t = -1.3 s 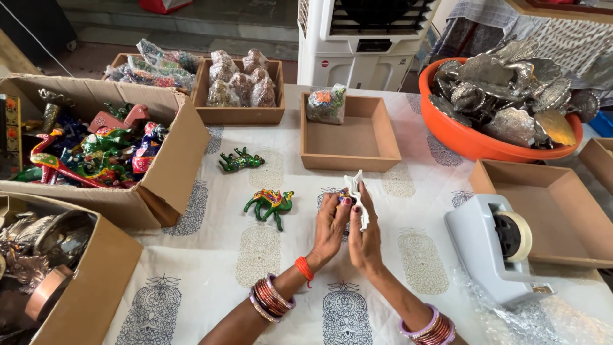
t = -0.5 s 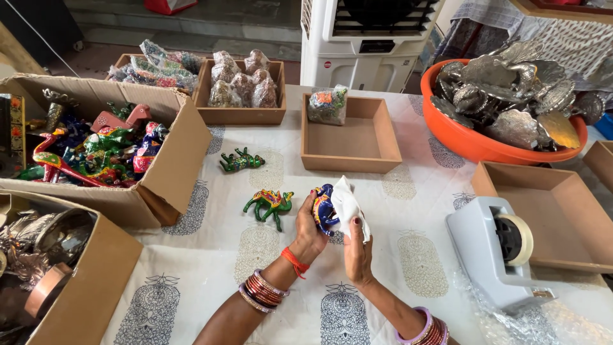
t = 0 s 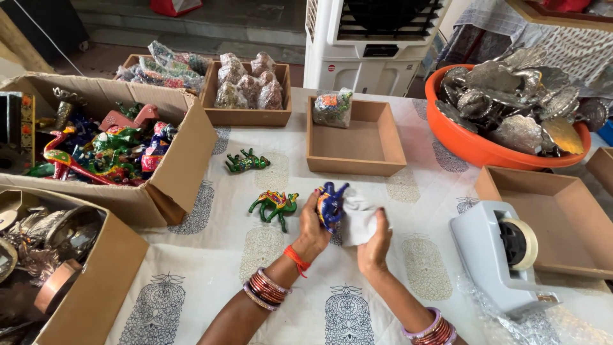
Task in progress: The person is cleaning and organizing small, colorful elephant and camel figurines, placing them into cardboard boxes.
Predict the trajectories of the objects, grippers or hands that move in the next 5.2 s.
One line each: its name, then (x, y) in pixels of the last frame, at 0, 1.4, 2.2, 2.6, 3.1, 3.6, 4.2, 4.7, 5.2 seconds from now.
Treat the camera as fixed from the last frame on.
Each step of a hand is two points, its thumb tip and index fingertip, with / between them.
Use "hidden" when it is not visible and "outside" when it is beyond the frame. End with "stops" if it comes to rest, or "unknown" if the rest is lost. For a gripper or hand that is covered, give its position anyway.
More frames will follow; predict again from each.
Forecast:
blue painted camel figurine: (330, 206) (309, 193) (329, 217) (342, 210) (348, 216) (356, 217) (355, 215) (362, 208) (363, 206)
white wiping cloth: (358, 219) (315, 214) (341, 208) (357, 198) (360, 200) (363, 204) (367, 196) stops
left hand: (315, 189)/(328, 191) (312, 191)/(323, 192) (331, 197)/(341, 194) (327, 189)/(341, 195) (346, 200)/(361, 203) (352, 200)/(362, 210) (352, 201)/(364, 208) (358, 209)/(357, 194) (359, 210)/(358, 193)
right hand: (382, 212)/(371, 206) (318, 245)/(311, 217) (339, 216)/(341, 189) (354, 206)/(360, 185) (358, 209)/(368, 186) (367, 209)/(365, 190) (370, 206)/(373, 184) (364, 212)/(373, 188) (377, 207)/(374, 192)

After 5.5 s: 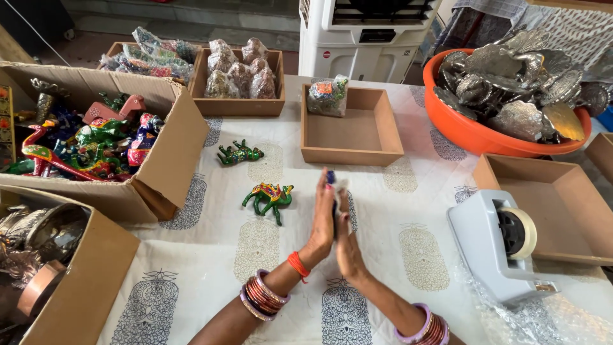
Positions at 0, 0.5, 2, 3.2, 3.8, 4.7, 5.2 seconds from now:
blue painted camel figurine: (332, 194) (334, 194) (327, 194) (352, 207) (339, 206) (353, 211) (350, 208)
white wiping cloth: (341, 195) (341, 194) (338, 196) (347, 188) (350, 207) (360, 186) (355, 186)
left hand: (328, 190)/(327, 171) (329, 189)/(329, 170) (323, 184)/(327, 167) (337, 195)/(343, 192) (329, 192)/(337, 196) (344, 196)/(352, 202) (339, 190)/(344, 197)
right hand: (347, 216)/(346, 190) (345, 219)/(349, 192) (338, 218)/(343, 190) (373, 199)/(350, 189) (357, 212)/(356, 190) (375, 203)/(370, 179) (368, 205)/(360, 183)

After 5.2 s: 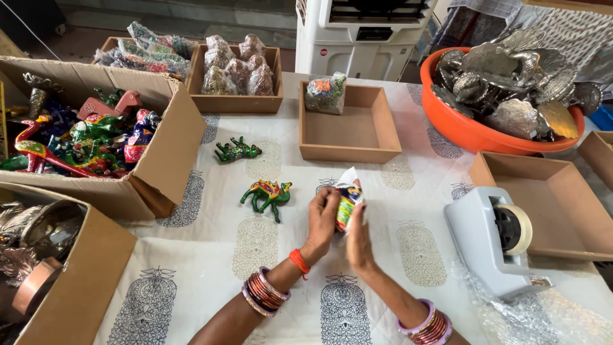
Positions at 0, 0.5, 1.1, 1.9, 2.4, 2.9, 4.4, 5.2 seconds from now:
blue painted camel figurine: (347, 208) (353, 207) (348, 205) hidden hidden hidden (328, 188) (351, 205)
white wiping cloth: (351, 186) (355, 184) (358, 193) (344, 202) (344, 202) (337, 202) (329, 211) (370, 193)
left hand: (335, 191)/(341, 197) (341, 193)/(349, 195) (344, 198)/(347, 197) (333, 196)/(341, 191) (336, 197)/(351, 195) (333, 199)/(344, 197) (323, 185)/(332, 180) (350, 202)/(359, 189)
right hand: (363, 205)/(356, 183) (377, 200)/(350, 193) (364, 208)/(361, 183) (346, 215)/(344, 188) (342, 217)/(351, 187) (335, 221)/(342, 192) (321, 236)/(332, 199) (366, 200)/(374, 177)

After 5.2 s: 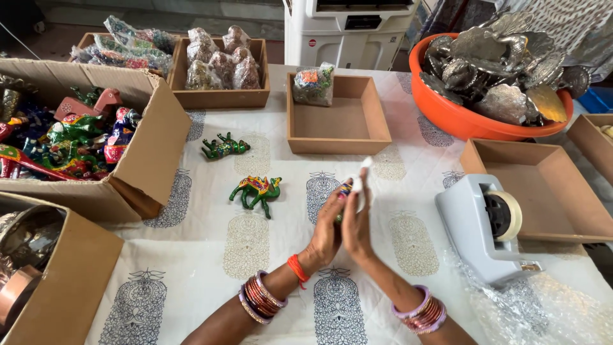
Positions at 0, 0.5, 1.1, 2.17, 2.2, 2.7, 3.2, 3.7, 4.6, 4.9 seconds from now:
blue painted camel figurine: (342, 199) (343, 206) hidden (332, 196) (327, 193) (347, 208) (343, 204) (323, 207) (318, 185) (312, 180)
white wiping cloth: (360, 186) (361, 187) (339, 194) (342, 193) (337, 196) (366, 181) (360, 178) (337, 190) (323, 212) (325, 216)
left hand: (341, 196)/(349, 183) (341, 195)/(356, 189) (317, 185)/(343, 183) (320, 183)/(323, 176) (316, 181)/(320, 172) (336, 194)/(351, 189) (323, 188)/(349, 194) (323, 178)/(346, 184) (293, 162)/(328, 181) (287, 152)/(327, 170)
right hand: (356, 194)/(364, 170) (356, 191)/(367, 166) (332, 203)/(342, 177) (361, 192)/(329, 189) (357, 195)/(325, 191) (379, 192)/(351, 201) (364, 185)/(367, 157) (333, 217)/(330, 175) (317, 227)/(315, 190) (322, 221)/(323, 184)

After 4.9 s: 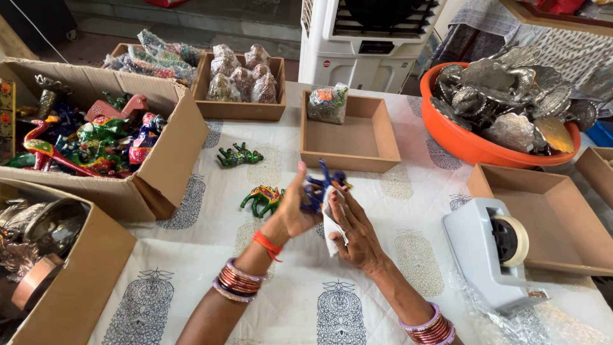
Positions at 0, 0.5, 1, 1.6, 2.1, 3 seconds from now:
blue painted camel figurine: (321, 192) (336, 213) (344, 218) (353, 220) (356, 222) (325, 205)
white wiping cloth: (332, 226) (344, 232) (360, 218) (365, 202) (368, 207) (335, 208)
left hand: (299, 163)/(337, 183) (325, 191)/(354, 202) (336, 206)/(352, 207) (349, 214)/(358, 201) (355, 216)/(362, 203) (318, 200)/(343, 200)
right hand: (330, 232)/(332, 195) (350, 210)/(356, 183) (366, 198)/(374, 178) (370, 202)/(358, 216) (375, 198)/(361, 205) (330, 220)/(341, 190)

